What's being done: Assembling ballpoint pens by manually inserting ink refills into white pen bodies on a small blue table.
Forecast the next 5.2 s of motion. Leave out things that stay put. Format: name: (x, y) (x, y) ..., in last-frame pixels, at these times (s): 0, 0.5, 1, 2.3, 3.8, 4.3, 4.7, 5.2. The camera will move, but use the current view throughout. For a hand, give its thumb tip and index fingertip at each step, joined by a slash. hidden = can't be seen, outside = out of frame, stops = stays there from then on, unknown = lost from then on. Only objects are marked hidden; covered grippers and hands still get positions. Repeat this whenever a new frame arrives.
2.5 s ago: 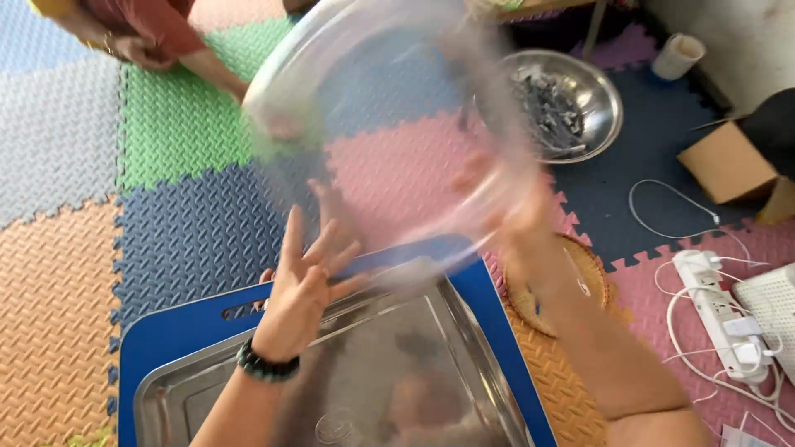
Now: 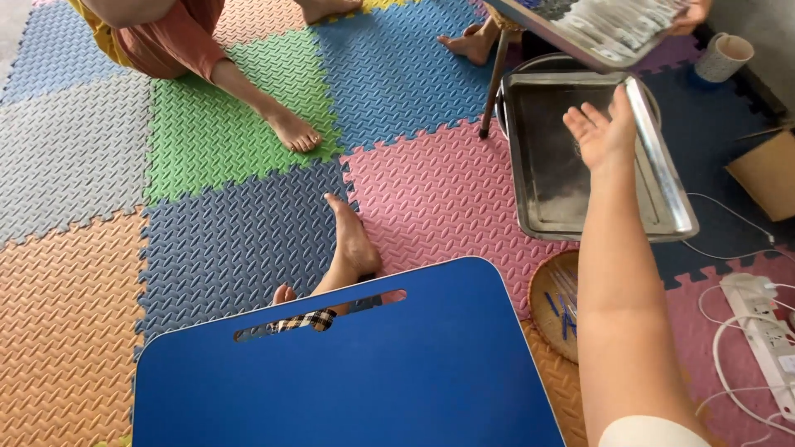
steel tray of pen parts: (596, 22) (630, 39) (639, 62) (378, 435) outside outside outside outside
right hand: (625, 88)/(612, 100) (652, 60)/(631, 59) (679, 126)/(656, 117) (531, 414)/(506, 403) (258, 397)/(261, 353) (488, 418)/(513, 369) outside outside/(506, 442)

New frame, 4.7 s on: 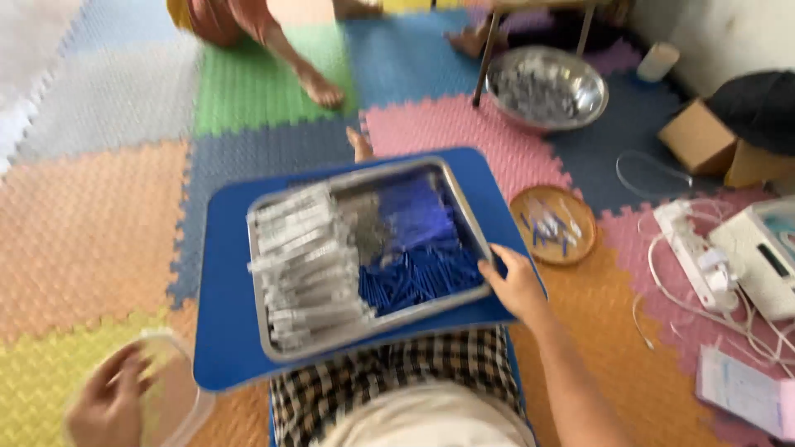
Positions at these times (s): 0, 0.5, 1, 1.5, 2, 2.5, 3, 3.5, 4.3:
clear plastic container: (139, 397) (128, 398) (148, 392) (166, 352) stops
white pen body: hidden hidden hidden hidden hidden (256, 236) (292, 242) (322, 262) (334, 246)
left hand: (134, 363)/(133, 351) (205, 404)/(185, 392) (210, 400)/(213, 405) (238, 286)/(235, 265) (255, 277)/(262, 263) (242, 246)/(236, 233) (266, 220)/(263, 201) (320, 233)/(324, 212) (352, 238)/(351, 238)
right hand: (482, 266)/(491, 247) (485, 271)/(490, 234) (501, 290)/(510, 253) (405, 246)/(403, 245) (374, 261)/(378, 252) (367, 240)/(366, 233) (351, 239)/(351, 231) (356, 227)/(352, 219) (362, 253)/(361, 244)

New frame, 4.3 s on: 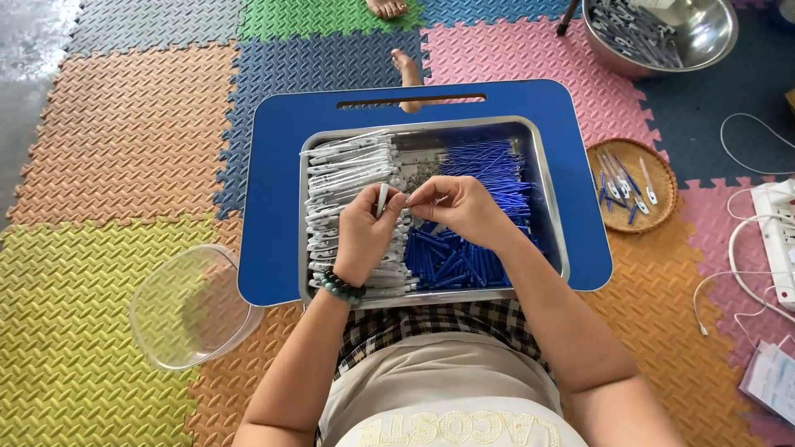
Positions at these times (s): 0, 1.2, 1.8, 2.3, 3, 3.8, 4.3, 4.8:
white pen body: (381, 202) (422, 225) (423, 249) (369, 259) (415, 256) (427, 250) stops
thin blue ink refill: hidden hidden hidden hidden (488, 220) (461, 214) hidden hidden
small metal spring: (406, 202) (427, 198) (433, 222) hidden hidden hidden hidden hidden
left hand: (401, 196)/(399, 196) (415, 225)/(425, 206) (420, 243)/(432, 227) (363, 246)/(366, 217) (413, 261)/(417, 231) (424, 260)/(429, 233) stops
right hand: (411, 214)/(411, 203) (433, 198)/(436, 190) (439, 224)/(439, 216) (424, 303)/(429, 291) (497, 222)/(504, 219) (497, 185)/(499, 180) (434, 229)/(426, 215) (462, 251)/(459, 244)

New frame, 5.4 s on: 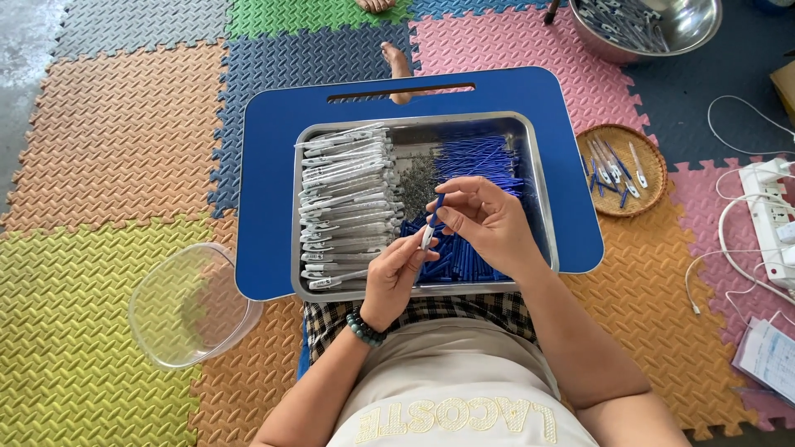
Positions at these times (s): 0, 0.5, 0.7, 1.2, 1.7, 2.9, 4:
white pen body: (425, 245) (424, 247) (419, 254) (410, 261) (403, 263) (404, 248) (215, 318)
dark blue pen plunger: (437, 210) (438, 197) (435, 199) (428, 210) (422, 216) hidden hidden
left hand: (421, 252)/(425, 226) (420, 244)/(424, 217) (414, 248)/(419, 221) (406, 251)/(413, 226) (401, 251)/(408, 229) (393, 267)/(401, 247) (262, 313)/(252, 340)
right hand: (443, 212)/(440, 185) (441, 194)/(434, 174) (441, 193)/(438, 176) (435, 203)/(425, 195) (426, 208)/(420, 215) (438, 204)/(434, 213) (438, 193)/(442, 197)

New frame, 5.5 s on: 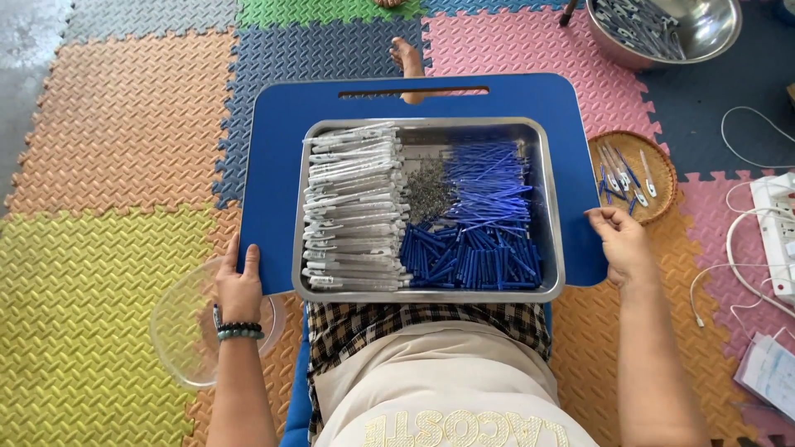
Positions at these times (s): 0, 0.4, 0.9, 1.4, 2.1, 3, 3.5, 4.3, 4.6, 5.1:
white pen body: hidden hidden (353, 206) (407, 253) (428, 259) (429, 262) (427, 257) (392, 268) (398, 275) (396, 263)
thin blue ink refill: hidden hidden hidden hidden hidden (460, 206) (446, 226) hidden hidden hidden
small metal spring: hidden hidden (492, 203) (460, 224) (433, 249) hidden hidden hidden hidden hidden
left hand: (255, 251)/(239, 237) (258, 258)/(233, 246) (319, 219)/(319, 206) (423, 255)/(418, 236) (432, 266)/(431, 245) (433, 270)/(419, 207) (428, 281)/(425, 227) (396, 277)/(374, 214) (404, 278)/(383, 219) (399, 267)/(374, 208)
right hand: (592, 213)/(589, 212) (600, 215)/(602, 218) (496, 211)/(491, 200) (459, 229)/(467, 219) (440, 254)/(438, 250) (472, 204)/(466, 199) (464, 218)/(454, 218) (428, 251)/(435, 245) (434, 248)/(444, 243) (434, 254)/(441, 241)

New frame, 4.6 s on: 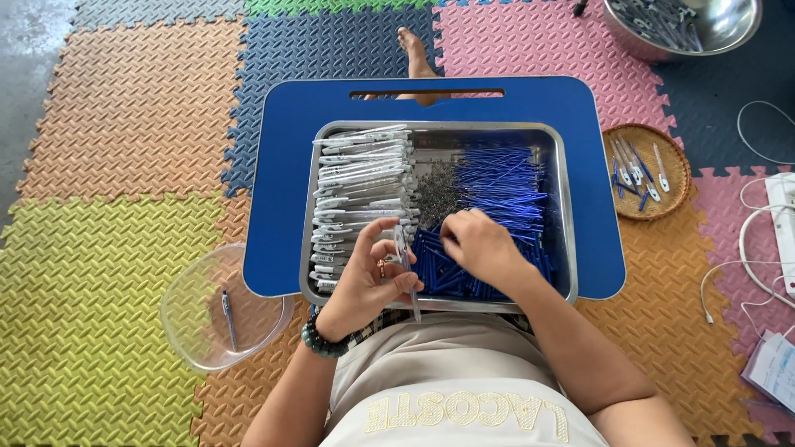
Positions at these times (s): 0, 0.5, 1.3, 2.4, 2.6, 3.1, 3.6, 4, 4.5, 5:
white pen body: (407, 272) (406, 259) (427, 272) (422, 257) (421, 256) (427, 262) (426, 261) (428, 261) stops
dark blue pen plunger: hidden (439, 239) (454, 210) (447, 223) (447, 221) hidden hidden hidden hidden hidden
left hand: (413, 275)/(394, 215) (409, 264)/(385, 203) (436, 282)/(434, 233) (421, 268)/(426, 247) (422, 268)/(427, 246) (427, 273)/(434, 252) (427, 273)/(434, 249) (429, 275)/(434, 251) stops
right hand: (442, 246)/(453, 241) (442, 251)/(449, 239) (457, 209)/(462, 182) (455, 216)/(448, 218) (454, 214)/(444, 220) (457, 220)/(448, 226) (456, 219)/(447, 231) (458, 219)/(452, 235) (461, 213)/(458, 231) (457, 207)/(470, 243)

